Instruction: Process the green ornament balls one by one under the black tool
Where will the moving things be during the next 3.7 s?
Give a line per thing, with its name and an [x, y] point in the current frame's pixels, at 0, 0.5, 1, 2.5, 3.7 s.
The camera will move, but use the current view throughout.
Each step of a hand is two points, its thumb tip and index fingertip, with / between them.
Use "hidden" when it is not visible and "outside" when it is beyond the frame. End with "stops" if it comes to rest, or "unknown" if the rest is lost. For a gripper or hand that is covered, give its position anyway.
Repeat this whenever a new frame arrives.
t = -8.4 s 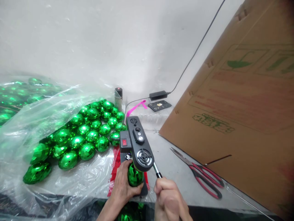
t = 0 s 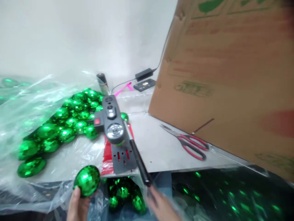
green faceted ornament ball: [87, 181] [104, 168] [121, 182] [124, 152] [128, 153]
black press tool with lever handle: [113, 118] [113, 118] [113, 118] [113, 117] [96, 116]
left hand: [78, 178]/[84, 172] [97, 169]/[103, 160] [105, 190]/[109, 168] [128, 156]/[118, 143] [131, 158]/[121, 144]

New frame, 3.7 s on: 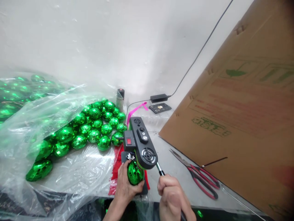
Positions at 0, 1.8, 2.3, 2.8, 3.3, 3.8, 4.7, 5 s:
green faceted ornament ball: [104, 143] [104, 143] [106, 142] [113, 162] [131, 172] [133, 172] [134, 173] [135, 174]

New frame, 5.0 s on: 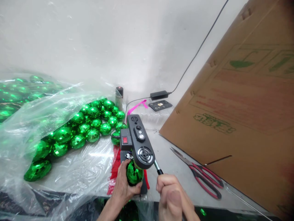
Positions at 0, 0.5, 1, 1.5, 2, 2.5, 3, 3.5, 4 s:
green faceted ornament ball: [116, 138] [116, 138] [116, 138] [116, 138] [116, 138] [116, 138] [116, 138] [116, 138] [112, 145]
left hand: [136, 181]/[129, 161] [135, 181]/[128, 161] [136, 180]/[129, 161] [135, 180]/[128, 161] [136, 179]/[130, 160] [137, 180]/[129, 160] [135, 187]/[127, 165] [108, 151]/[109, 146] [116, 140]/[112, 139]
right hand: [171, 185]/[160, 207] [171, 184]/[161, 209] [171, 190]/[158, 206] [170, 190]/[158, 206] [172, 191]/[159, 207] [165, 193]/[152, 205] [174, 176]/[164, 202] unknown

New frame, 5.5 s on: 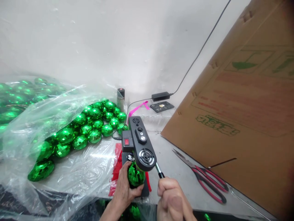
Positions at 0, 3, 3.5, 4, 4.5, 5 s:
green faceted ornament ball: [94, 136] [94, 136] [99, 139] [111, 163] [133, 172] [136, 175]
left hand: [138, 184]/[129, 163] [116, 181]/[109, 165] [103, 132]/[98, 134] [109, 160]/[109, 154] [135, 181]/[128, 160] [139, 183]/[132, 161]

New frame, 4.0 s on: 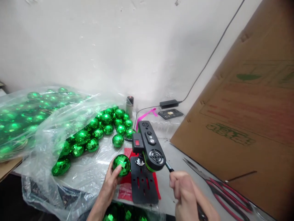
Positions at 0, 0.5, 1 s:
green faceted ornament ball: [121, 166] [142, 178] [145, 182]
left hand: [120, 163]/[119, 158] [145, 188]/[137, 166] [149, 191]/[141, 168]
right hand: [183, 173]/[174, 200] [181, 182]/[172, 200] [181, 184]/[172, 204]

